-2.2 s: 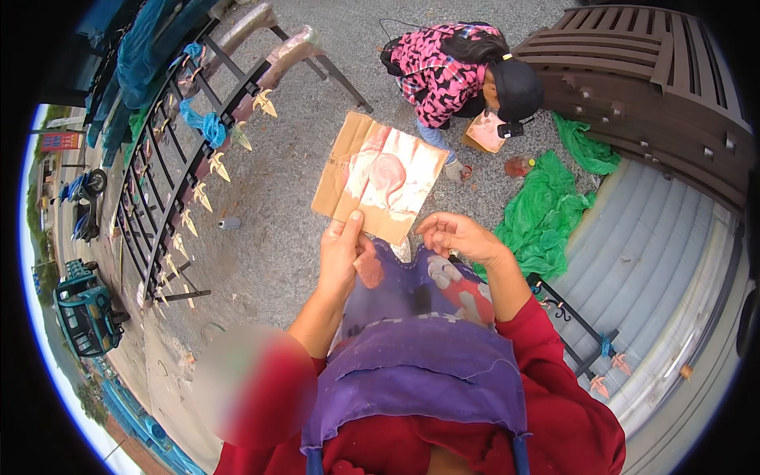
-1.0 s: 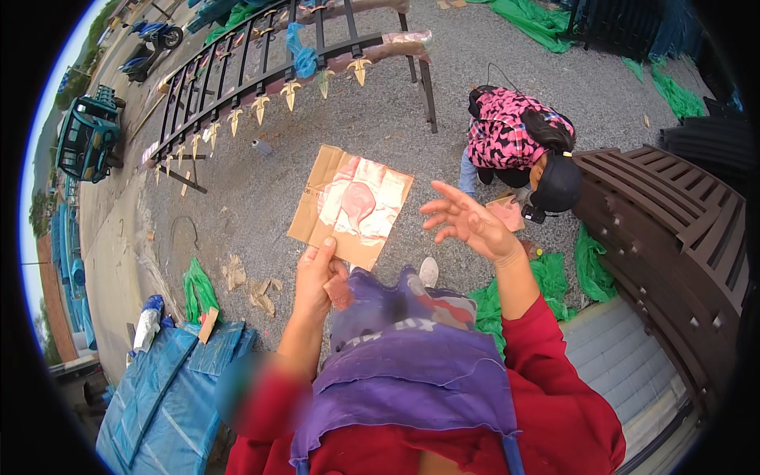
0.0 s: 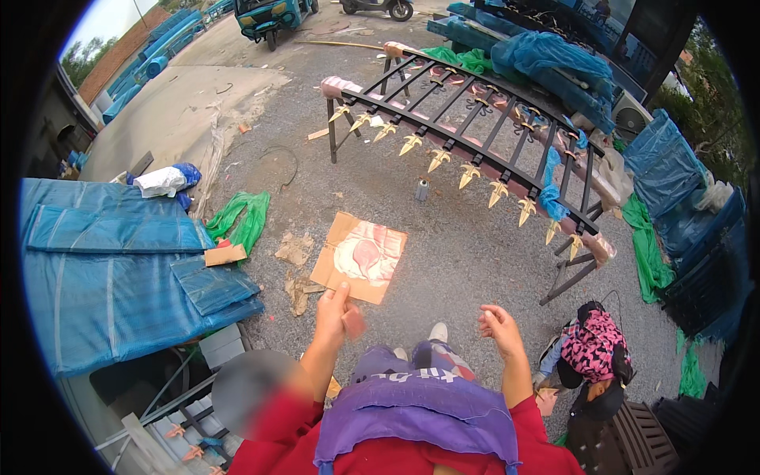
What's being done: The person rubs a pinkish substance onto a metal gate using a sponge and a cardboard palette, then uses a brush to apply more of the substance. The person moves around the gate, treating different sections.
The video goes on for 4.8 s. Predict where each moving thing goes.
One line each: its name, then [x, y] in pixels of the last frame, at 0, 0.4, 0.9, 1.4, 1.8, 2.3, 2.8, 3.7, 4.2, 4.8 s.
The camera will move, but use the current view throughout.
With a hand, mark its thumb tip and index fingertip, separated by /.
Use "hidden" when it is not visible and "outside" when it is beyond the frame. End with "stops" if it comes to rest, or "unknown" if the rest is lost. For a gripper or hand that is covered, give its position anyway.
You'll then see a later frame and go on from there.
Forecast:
cardboard palette with pink paint: [360, 258] [309, 202] [246, 161] [219, 111] [222, 92] [239, 69] [266, 42] [337, 8] outside outside
pink-stained sponge: [354, 322] [317, 257] [257, 195] [224, 134] [223, 111] [234, 83] [252, 56] [322, 15] [369, 1] outside
left hand: [346, 284]/[352, 290] [301, 226]/[307, 231] [244, 179]/[249, 181] [215, 123]/[220, 126] [218, 99]/[221, 103] [233, 74]/[235, 78] [257, 47]/[258, 51] [329, 9]/[328, 12] outside outside
right hand: [489, 313]/[484, 309] [468, 232]/[464, 235] [342, 157]/[344, 159] [339, 134]/[344, 134] [319, 111]/[325, 110] [332, 95]/[344, 88] [335, 103]/[350, 102] [375, 54]/[378, 61] [389, 57]/[386, 66] [388, 63]/[386, 70]

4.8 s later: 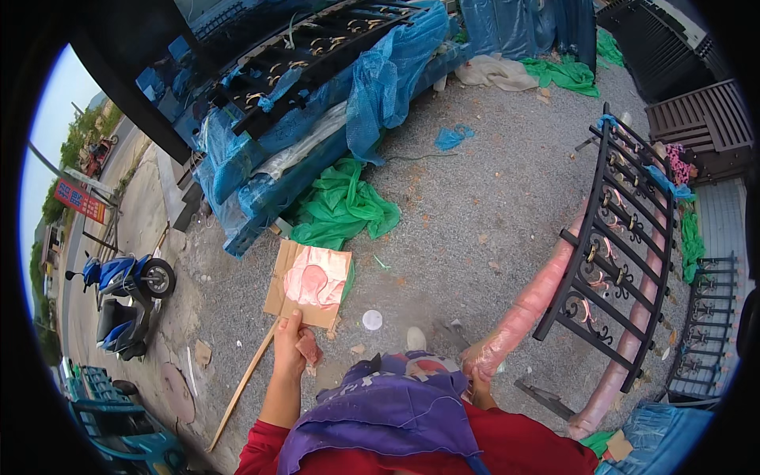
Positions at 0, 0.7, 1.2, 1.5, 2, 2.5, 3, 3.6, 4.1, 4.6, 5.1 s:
cardboard palette with pink paint: [309, 284] [299, 231] [283, 197] [285, 166] [303, 134] [376, 94] [429, 68] [335, 114] [308, 134] [285, 161] [372, 91]
pink-stained sponge: [308, 347] [293, 293] [285, 252] [293, 214] [303, 175] [356, 127] [421, 102] [356, 147] [331, 165] [315, 188] [375, 124]
left hand: [296, 311]/[303, 318] [286, 256]/[292, 262] [274, 218]/[279, 226] [279, 187]/[285, 191] [296, 150]/[303, 157] [359, 104]/[363, 112] [419, 78]/[424, 84] [337, 126]/[342, 128] [309, 149]/[315, 148] [291, 174]/[295, 173] [365, 103]/[371, 110]
right hand: [473, 368]/[474, 369] [459, 334]/[459, 335] [453, 283]/[453, 285] [474, 261]/[476, 263] [458, 230]/[459, 234] [462, 265]/[459, 270] [521, 236]/[521, 239] [472, 157]/[473, 160] [450, 171]/[452, 173] [429, 159]/[431, 162] [517, 200]/[517, 203]

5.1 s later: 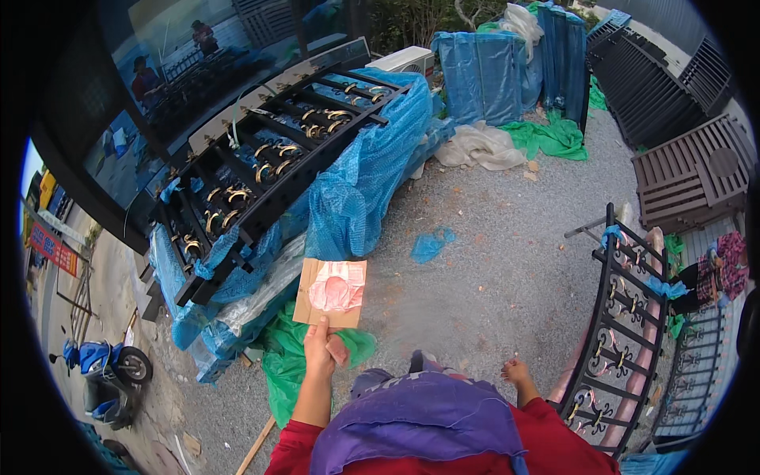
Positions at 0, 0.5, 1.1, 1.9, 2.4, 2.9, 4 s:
cardboard palette with pink paint: [330, 292] [467, 227] [508, 174] [542, 186] [568, 241] [588, 327] [607, 410]
pink-stained sponge: [337, 349] [445, 278] [485, 211] [529, 242] [572, 329] [521, 436] outside
left hand: [322, 317]/[331, 321] [448, 244]/[451, 253] [493, 182]/[495, 190] [526, 189]/[525, 197] [551, 236]/[546, 244] [574, 318]/[566, 321] [605, 397]/[597, 400]
right hand: [502, 362]/[502, 364] [509, 362]/[508, 363] [488, 243]/[497, 235] [523, 244]/[524, 249] [570, 337]/[569, 330] [516, 434]/[520, 433] outside

